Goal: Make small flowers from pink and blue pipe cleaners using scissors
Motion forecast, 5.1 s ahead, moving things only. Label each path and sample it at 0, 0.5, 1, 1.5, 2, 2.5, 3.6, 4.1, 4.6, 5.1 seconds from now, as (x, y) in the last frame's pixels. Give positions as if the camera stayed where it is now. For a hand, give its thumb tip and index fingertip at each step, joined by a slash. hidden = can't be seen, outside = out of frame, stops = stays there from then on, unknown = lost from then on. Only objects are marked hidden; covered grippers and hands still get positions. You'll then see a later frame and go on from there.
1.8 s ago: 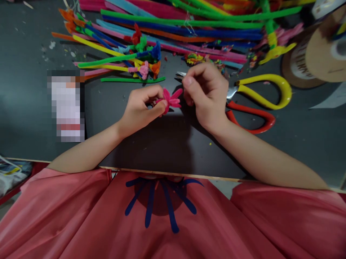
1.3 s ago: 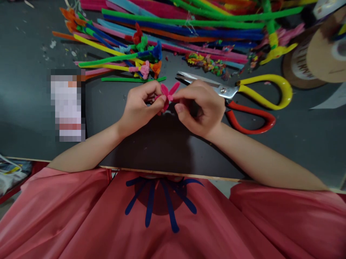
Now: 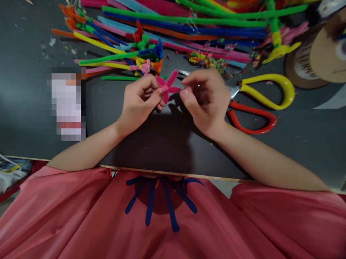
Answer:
pink pipe cleaner flower: (167, 87) (168, 87) (168, 88) (169, 93) (166, 89) (164, 89) (154, 81) (155, 85) stops
scissors with red and yellow handles: (233, 92) (233, 92) (233, 92) (233, 92) (233, 92) (233, 92) (233, 92) (230, 93) (238, 105) (231, 112)
left hand: (169, 87)/(160, 98) (169, 87)/(161, 98) (170, 92)/(164, 97) (175, 98)/(165, 102) (169, 92)/(166, 95) (170, 93)/(168, 95) (162, 80)/(168, 84) (167, 86)/(167, 89) (167, 85)/(168, 89) (167, 89)/(169, 92)
right hand: (182, 93)/(178, 90) (174, 88)/(178, 99) (173, 91)/(177, 99) (182, 84)/(181, 91) (177, 86)/(180, 97) (175, 88)/(177, 97) (222, 80)/(214, 76) (237, 115)/(235, 85) (226, 123)/(231, 105) (218, 133)/(222, 113)

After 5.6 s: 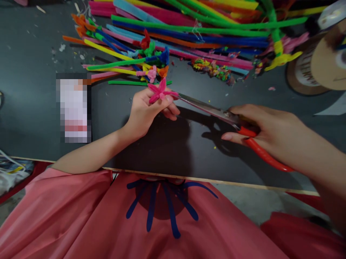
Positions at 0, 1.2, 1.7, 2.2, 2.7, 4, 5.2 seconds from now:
pink pipe cleaner flower: (161, 92) (162, 92) (161, 92) (161, 90) (160, 88) (166, 89) (153, 81)
scissors with red and yellow handles: (234, 119) (234, 118) (249, 101) (262, 101) (247, 113) (251, 98) (227, 104)
left hand: (174, 95)/(175, 98) (173, 95)/(173, 100) (174, 94)/(175, 97) (174, 91)/(175, 96) (163, 90)/(174, 95) (171, 89)/(168, 85) (166, 84)/(164, 80)
right hand: (220, 137)/(225, 122) (221, 135)/(228, 120) (238, 120)/(255, 100) (241, 121)/(252, 98) (240, 134)/(240, 114) (231, 124)/(237, 89) (216, 125)/(220, 104)

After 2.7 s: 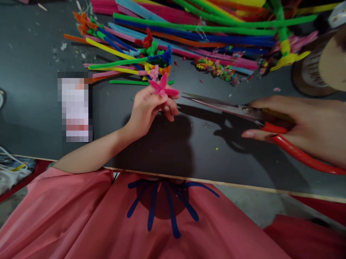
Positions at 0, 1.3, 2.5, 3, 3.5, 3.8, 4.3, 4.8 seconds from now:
pink pipe cleaner flower: (162, 88) (169, 89) (155, 81) stops
scissors with red and yellow handles: (252, 114) (256, 99) (231, 105) (231, 108) (231, 112) (236, 107) (253, 98) (232, 113)
left hand: (165, 90)/(177, 95) (174, 90)/(171, 85) (168, 84)/(167, 80) (169, 87)/(165, 83) (170, 87)/(167, 82) (170, 87)/(167, 82) (171, 85)/(169, 83) (168, 84)/(169, 85)
right hand: (244, 135)/(244, 115) (235, 125)/(241, 90) (219, 126)/(223, 104) (217, 127)/(223, 109) (215, 127)/(221, 112) (221, 123)/(228, 108) (233, 119)/(256, 96) (216, 132)/(226, 115)

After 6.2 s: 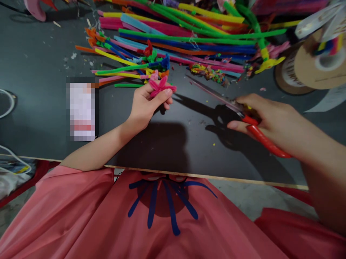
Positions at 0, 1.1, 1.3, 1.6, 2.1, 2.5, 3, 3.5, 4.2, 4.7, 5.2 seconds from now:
pink pipe cleaner flower: (161, 87) (162, 90) (162, 89) (161, 88) (161, 87) (161, 87) (161, 86) (164, 84) (177, 85) (180, 92) (180, 94)
scissors with red and yellow handles: (240, 110) (232, 112) (232, 112) (239, 101) (244, 100) (241, 106) (232, 105) (233, 98) (238, 98) stops
left hand: (170, 90)/(172, 89) (172, 92)/(174, 94) (172, 92)/(174, 95) (171, 90)/(172, 91) (170, 90)/(172, 91) (171, 90)/(172, 90) (170, 90)/(172, 90) (163, 81)/(170, 81) (164, 83)/(167, 88) (172, 92)/(169, 101) (172, 92)/(165, 103)
right hand: (226, 127)/(231, 111) (225, 130)/(223, 115) (222, 130)/(223, 115) (229, 118)/(236, 103) (231, 118)/(250, 99) (227, 122)/(241, 104) (221, 118)/(237, 104) (234, 115)/(235, 93) (183, 86)/(189, 94) (177, 93)/(180, 94) (177, 95)/(180, 96)

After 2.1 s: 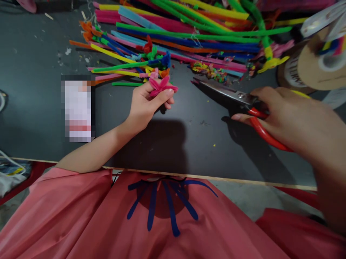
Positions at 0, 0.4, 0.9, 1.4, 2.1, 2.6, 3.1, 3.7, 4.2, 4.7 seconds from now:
pink pipe cleaner flower: (162, 86) (161, 86) (161, 85) (165, 83) (178, 84) (181, 92) (181, 94) stops
scissors with red and yellow handles: (246, 100) (243, 106) (234, 105) (235, 98) (241, 99) stops
left hand: (171, 90)/(174, 90) (172, 90)/(173, 89) (171, 89)/(173, 89) (164, 80)/(171, 80) (165, 82)/(168, 87) (173, 92)/(170, 101) (173, 91)/(166, 103) (175, 93)/(165, 106) stops
right hand: (232, 118)/(252, 99) (229, 123)/(243, 104) (222, 119)/(238, 104) (235, 115)/(236, 93) (185, 86)/(191, 94) (179, 93)/(182, 93) (178, 95)/(181, 96) stops

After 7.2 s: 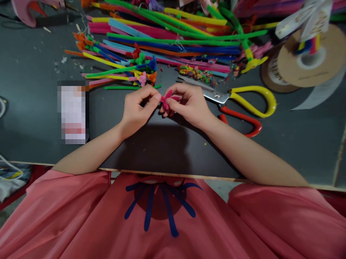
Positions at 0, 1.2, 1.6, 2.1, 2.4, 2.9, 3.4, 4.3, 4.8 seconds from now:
pink pipe cleaner flower: (168, 99) (171, 97) (166, 97) (166, 98) (168, 99) (170, 100) (172, 94) (173, 90) (167, 96)
left hand: (160, 96)/(158, 106) (169, 105)/(162, 111) (163, 96)/(157, 103) (159, 96)/(158, 102) (160, 96)/(156, 104) (162, 99)/(155, 107) (155, 99)/(169, 96) (165, 105)/(170, 104) (162, 98)/(162, 100)
right hand: (161, 101)/(166, 101) (161, 101)/(167, 100) (162, 100)/(164, 98) (162, 102)/(164, 99) (163, 101)/(166, 100) (166, 101)/(168, 100) (166, 93)/(172, 94) (168, 91)/(173, 89) (165, 102)/(168, 98)

